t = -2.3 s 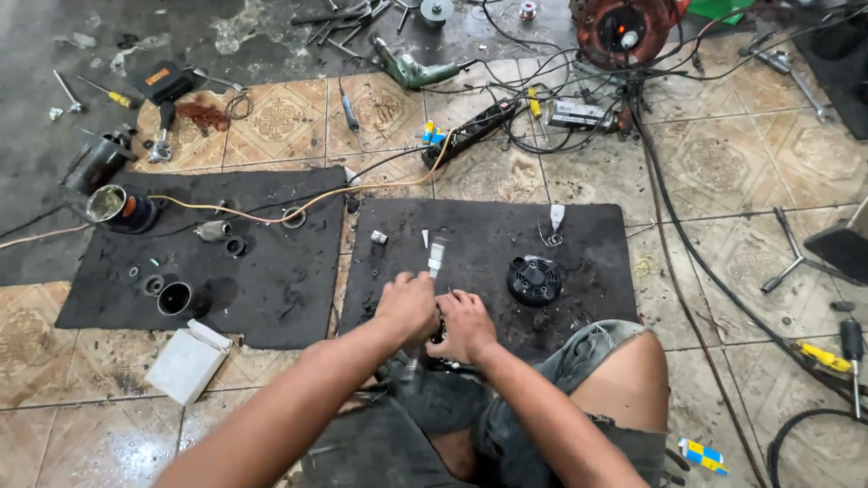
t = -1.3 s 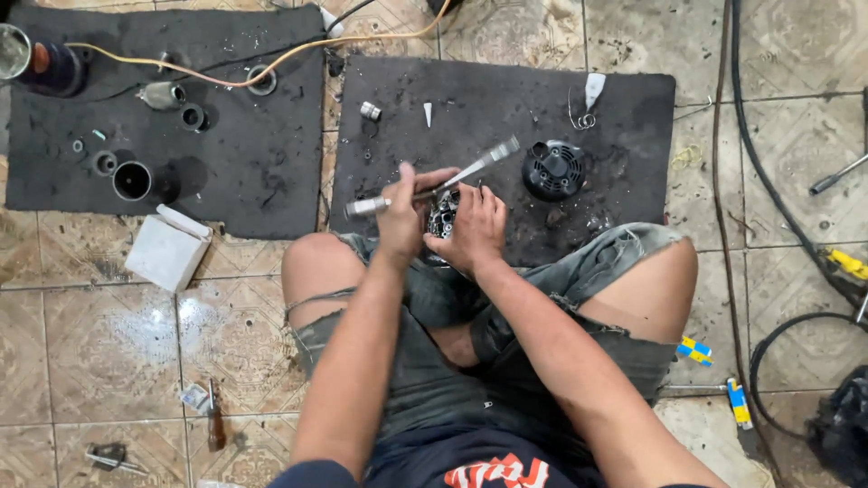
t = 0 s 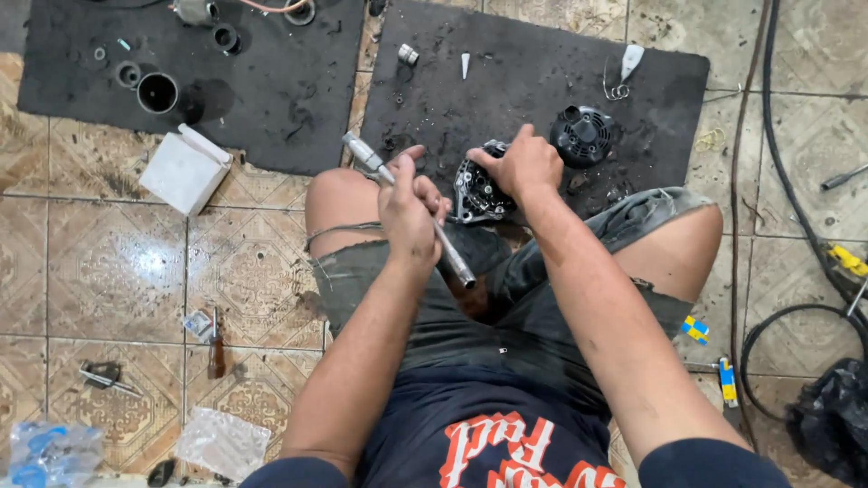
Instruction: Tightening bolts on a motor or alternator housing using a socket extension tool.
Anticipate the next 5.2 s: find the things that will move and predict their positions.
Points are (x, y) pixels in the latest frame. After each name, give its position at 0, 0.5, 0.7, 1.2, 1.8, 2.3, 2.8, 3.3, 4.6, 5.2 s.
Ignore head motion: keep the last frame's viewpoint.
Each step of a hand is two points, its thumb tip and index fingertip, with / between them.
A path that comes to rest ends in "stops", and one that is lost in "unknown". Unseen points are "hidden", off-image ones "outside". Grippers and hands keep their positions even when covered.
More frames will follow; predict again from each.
chrome T-handle socket wrench: (411, 206) (453, 198) (459, 197) (455, 197) (450, 188) (481, 183) (463, 201) (473, 199) (473, 178) (472, 176)
metal alternator housing: (484, 186) (485, 179) (486, 175) (489, 174) (488, 178) (505, 183) (497, 176) stops
left hand: (398, 162)/(417, 151) (442, 156)/(462, 148) (448, 153)/(466, 147) (440, 153)/(458, 143) (451, 171)/(427, 140) (501, 193)/(509, 156) (474, 216)/(472, 198) (489, 216)/(521, 176) (486, 182)/(493, 145) (455, 141)/(492, 157)
right hand: (472, 156)/(525, 145) (507, 150)/(538, 166) (505, 160)/(530, 148) (488, 215)/(467, 154) (475, 183)/(473, 146) (470, 208)/(482, 162) (479, 200)/(471, 157) (472, 178)/(482, 146) (477, 170)/(490, 139) (463, 200)/(482, 150)

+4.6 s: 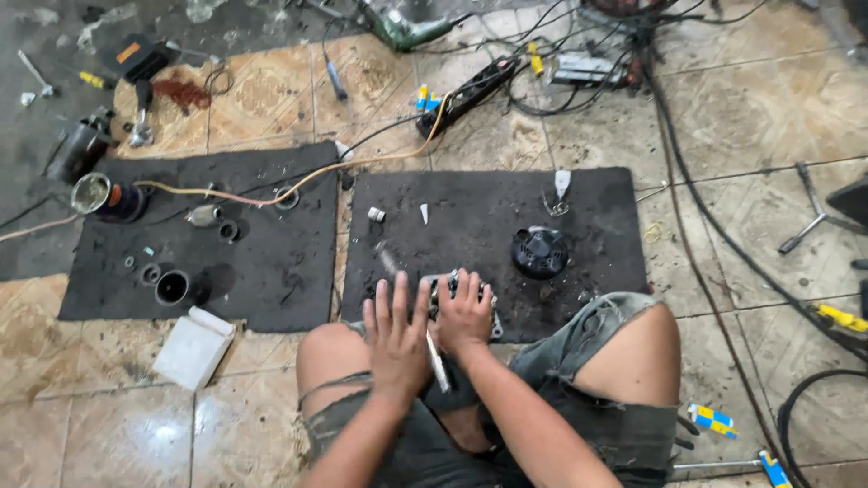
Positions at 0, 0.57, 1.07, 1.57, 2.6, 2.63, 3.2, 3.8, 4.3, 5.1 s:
chrome T-handle socket wrench: (416, 319) (421, 315) (429, 330) (442, 342) (424, 319) (434, 316) (432, 313) (411, 300) (461, 335) (426, 330)
left hand: (429, 319)/(426, 289) (400, 290)/(436, 296) (429, 303)/(398, 276) (459, 330)/(453, 319) (249, 441)/(241, 429) (246, 409)/(231, 401) (345, 328)/(355, 321) (396, 287)/(393, 281) (466, 318)/(462, 289) (427, 305)/(431, 294)
right hand: (439, 305)/(442, 278) (431, 334)/(435, 290) (437, 297)/(444, 275) (446, 347)/(453, 324) (435, 325)/(435, 284) (438, 327)/(438, 284) (433, 319)/(440, 279) (442, 319)/(443, 284) (447, 326)/(435, 297) (439, 323)/(436, 287)

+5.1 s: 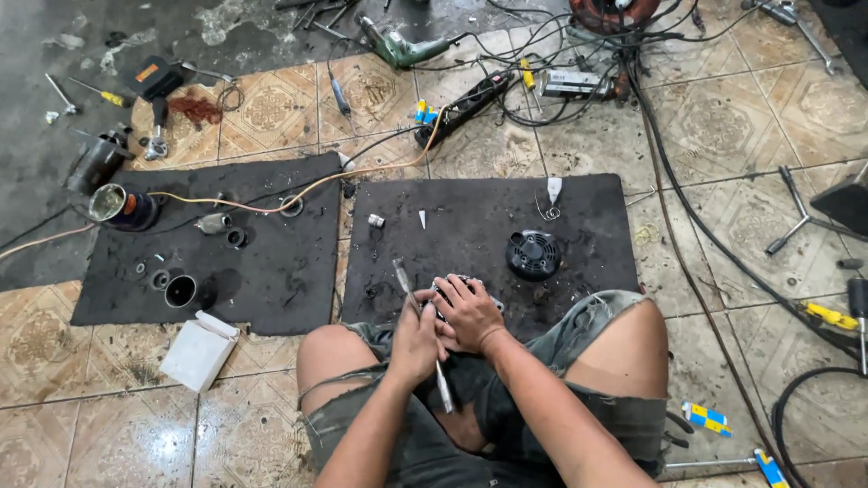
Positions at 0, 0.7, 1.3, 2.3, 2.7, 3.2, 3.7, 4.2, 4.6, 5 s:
chrome T-handle socket wrench: (423, 332) (430, 337) (431, 333) (462, 371) (416, 331) (449, 342) (426, 316) (459, 339) (422, 322) (449, 355)
left hand: (425, 307)/(429, 297) (437, 319)/(422, 303) (440, 332)/(439, 303) (481, 359)/(491, 344) (427, 327)/(410, 298) (450, 332)/(468, 338) (427, 308)/(412, 295) (461, 333)/(450, 296) (437, 316)/(430, 305) (457, 360)/(458, 348)
right hand: (437, 327)/(434, 292) (442, 325)/(430, 295) (443, 336)/(431, 299) (444, 326)/(437, 316) (436, 313)/(441, 284) (448, 330)/(435, 309) (446, 304)/(447, 285) (443, 330)/(450, 316) (447, 315)/(450, 292) (452, 335)/(433, 319)

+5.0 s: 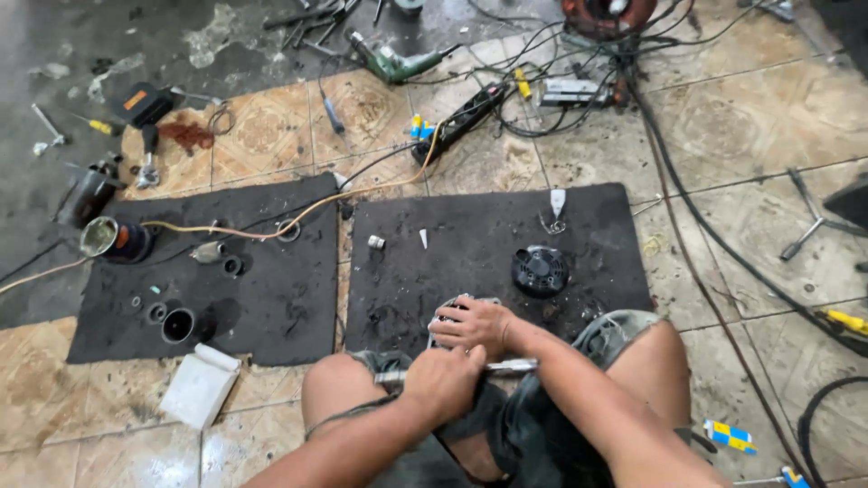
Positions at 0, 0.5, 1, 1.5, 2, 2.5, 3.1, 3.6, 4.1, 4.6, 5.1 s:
chrome T-handle socket wrench: (454, 371) (423, 325) (425, 329) (439, 340) (433, 329) (442, 344) (452, 381) (455, 390) (419, 345) (420, 344) (416, 326)
left hand: (462, 377)/(462, 364) (442, 338)/(420, 308) (426, 332)/(441, 312) (437, 321)/(423, 313) (441, 327)/(424, 307) (452, 338)/(442, 309) (467, 373)/(461, 368) (477, 371)/(484, 347) (421, 339)/(424, 320) (426, 326)/(437, 324) (414, 319)/(396, 315)
right hand: (456, 350)/(436, 334) (461, 314)/(462, 297) (434, 342)/(451, 302) (450, 330)/(449, 297) (453, 336)/(444, 302) (444, 340)/(437, 311) (449, 350)/(434, 336) (449, 350)/(437, 336) (432, 336)/(446, 303) (436, 338)/(439, 305) (444, 324)/(448, 298)

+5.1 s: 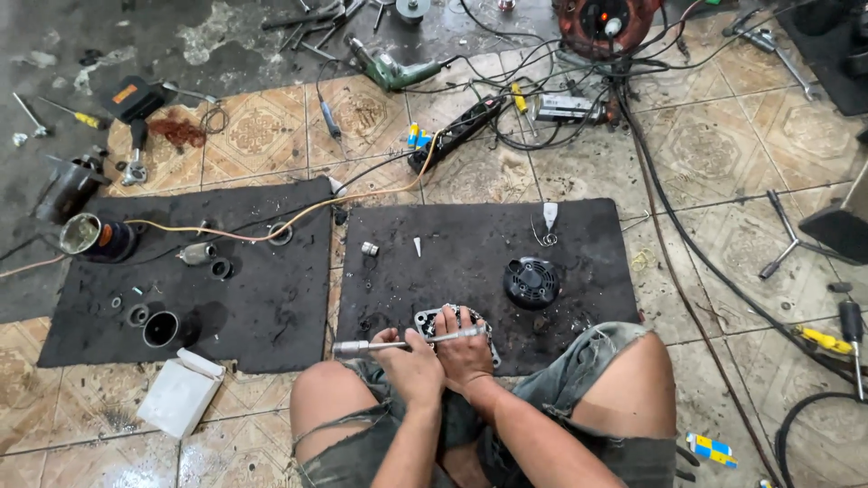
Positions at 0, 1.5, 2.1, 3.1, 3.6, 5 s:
chrome T-handle socket wrench: (411, 342) (428, 386) (411, 394) (396, 314) (412, 306) (404, 285)
metal alternator housing: (453, 336) (456, 346) (462, 322) (435, 331) (437, 332) (454, 320)
left hand: (409, 334)/(391, 330) (434, 387)/(439, 384) (421, 387)/(427, 376) (406, 320)/(397, 319) (411, 319)/(410, 326) (437, 297)/(432, 283)
right hand: (438, 339)/(443, 312) (448, 365)/(425, 329) (455, 352)/(436, 320) (426, 364)/(441, 303) (426, 368)/(445, 310) (435, 313)/(444, 292)

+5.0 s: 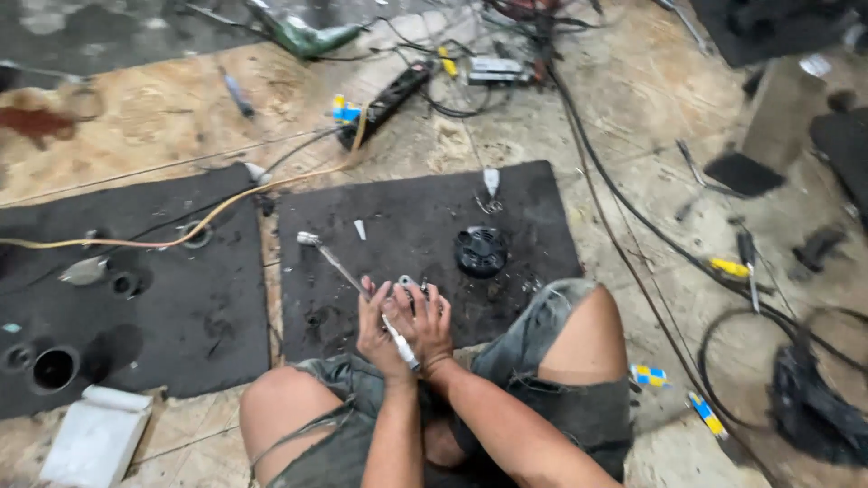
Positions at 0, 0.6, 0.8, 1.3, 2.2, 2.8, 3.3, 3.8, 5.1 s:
chrome T-handle socket wrench: (358, 289) (376, 294) (364, 306) (366, 292) (356, 291) (385, 369) (373, 300) (364, 340) (390, 349)
metal alternator housing: (411, 313) (412, 321) (409, 319) (416, 309) (396, 311) (407, 328) (406, 316) (403, 332) (414, 345)
left hand: (396, 296)/(388, 282) (376, 302)/(383, 277) (366, 313)/(385, 296) (367, 286)/(333, 286) (366, 310)/(352, 300) (409, 369)/(415, 355) (386, 313)/(363, 283) (373, 339)/(387, 322) (393, 367)/(399, 314)
right hand: (390, 310)/(397, 286) (390, 337)/(405, 287) (389, 354)/(397, 293) (398, 332)/(394, 300) (378, 348)/(390, 285) (417, 358)/(383, 329) (391, 314)/(409, 290) (395, 359)/(391, 309) (404, 372)/(384, 325)

